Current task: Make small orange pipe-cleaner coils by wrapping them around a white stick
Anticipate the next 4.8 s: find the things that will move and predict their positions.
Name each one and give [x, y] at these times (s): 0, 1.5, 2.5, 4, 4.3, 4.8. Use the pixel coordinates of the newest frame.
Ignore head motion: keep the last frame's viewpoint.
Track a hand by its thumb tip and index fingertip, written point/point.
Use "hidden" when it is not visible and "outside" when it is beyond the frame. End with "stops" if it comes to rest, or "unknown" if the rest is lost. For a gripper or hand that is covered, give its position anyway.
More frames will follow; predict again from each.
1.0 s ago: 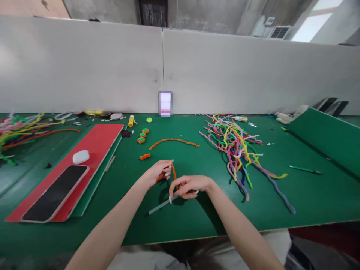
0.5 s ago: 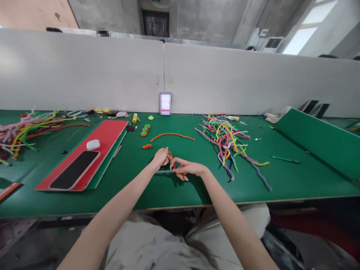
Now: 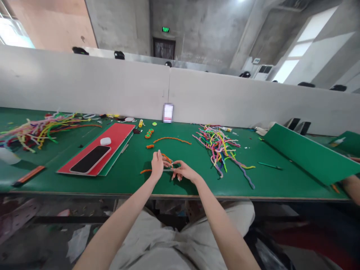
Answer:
white stick: [168, 170] [164, 164] [163, 164] [172, 159] [168, 163] [162, 179]
twisted orange pipe cleaner: [160, 159] [147, 178] [150, 163] [159, 168] [159, 168] [157, 163]
left hand: [161, 150]/[163, 155] [157, 165]/[158, 169] [171, 166]/[168, 175] [179, 167]/[178, 174] [177, 167]/[176, 172] [175, 171]/[172, 174]
right hand: [172, 169]/[172, 165] [172, 168]/[173, 171] [172, 171]/[172, 174] [182, 161]/[182, 170] [180, 164]/[183, 175] [173, 169]/[180, 178]

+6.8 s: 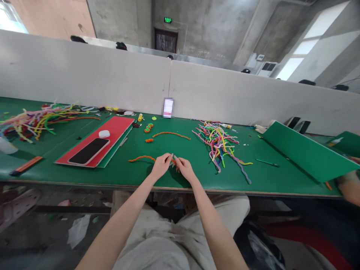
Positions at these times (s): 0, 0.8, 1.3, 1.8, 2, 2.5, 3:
twisted orange pipe cleaner: [151, 157] [156, 161] [155, 166] [156, 166] [155, 166] [154, 166] [151, 172]
left hand: [171, 156]/[172, 160] [177, 161]/[177, 153] [178, 160]/[180, 157] [181, 165]/[177, 162] [181, 165]/[175, 164] [180, 163]/[176, 166] [176, 162]/[174, 161]
right hand: [175, 158]/[176, 167] [182, 156]/[178, 161] stops

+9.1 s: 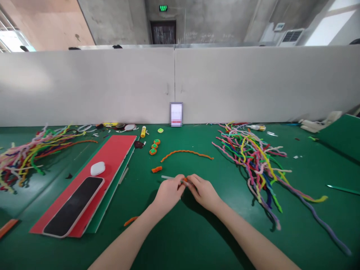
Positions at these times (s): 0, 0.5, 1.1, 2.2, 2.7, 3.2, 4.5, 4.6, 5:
white stick: [172, 178] [173, 178] [184, 175] [175, 180] [181, 173] [185, 163] [174, 180] [174, 182] [176, 177]
twisted orange pipe cleaner: [152, 208] [155, 205] [174, 205] [187, 184] [164, 175] [171, 152] [159, 158] [159, 163] [157, 173]
left hand: [182, 184]/[185, 182] [185, 185]/[188, 169] [191, 180]/[184, 164] [187, 188]/[192, 177] [184, 176]/[175, 156] [175, 170]/[176, 179] [189, 181]/[188, 188] stops
right hand: [187, 183]/[185, 183] [188, 180]/[188, 189] [195, 174]/[194, 186] [191, 176]/[191, 189] [195, 175]/[191, 175] [199, 170]/[194, 175] [193, 181]/[196, 192] [192, 181]/[196, 193] [195, 178]/[197, 190]

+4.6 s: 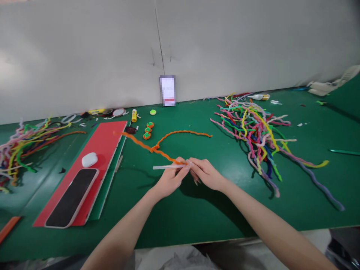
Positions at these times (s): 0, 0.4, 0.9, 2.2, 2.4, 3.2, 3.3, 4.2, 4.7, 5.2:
white stick: [169, 167] [171, 161] [169, 157] [172, 187] [171, 186] [171, 185] [171, 185] [172, 176] [171, 181] [175, 179]
twisted orange pipe cleaner: [150, 149] [150, 160] [146, 170] [154, 174] [152, 174] [152, 171] [153, 171] [153, 179] [154, 175] [153, 180]
left hand: [188, 165]/[187, 170] [187, 163]/[186, 171] [185, 160]/[183, 170] [190, 181]/[185, 189] [188, 181]/[184, 188] [189, 183]/[188, 186] [189, 183]/[186, 188] [191, 176]/[188, 183] [190, 180]/[182, 186] [191, 178]/[184, 186]
right hand: [189, 164]/[194, 174] [191, 160]/[194, 171] [189, 158]/[188, 167] [186, 168]/[193, 182] [187, 166]/[193, 183] [185, 172]/[189, 184] [184, 170]/[188, 185] [186, 165]/[201, 179] stops

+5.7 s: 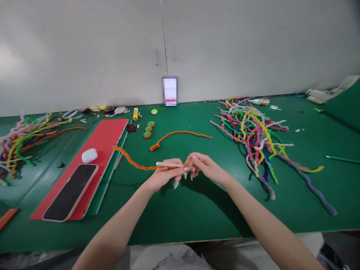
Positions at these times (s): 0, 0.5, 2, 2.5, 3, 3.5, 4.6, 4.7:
white stick: [171, 164] [173, 159] [180, 178] [177, 197] [174, 186] hidden [182, 176] [181, 176]
twisted orange pipe cleaner: [146, 168] [150, 169] [166, 158] [167, 161] [161, 157] [162, 159] [158, 158] [160, 155]
left hand: [187, 168]/[182, 174] [190, 166]/[186, 172] [188, 173]/[189, 186] [195, 187]/[183, 192] [191, 177]/[176, 181] [189, 173]/[174, 177] [187, 164]/[183, 178] [184, 160]/[182, 176]
right hand: [191, 156]/[189, 166] [188, 160]/[189, 169] [190, 178]/[194, 190] [187, 180]/[198, 188] [188, 165]/[195, 177] [188, 163]/[196, 174] [189, 162]/[192, 170] [189, 163]/[192, 170]

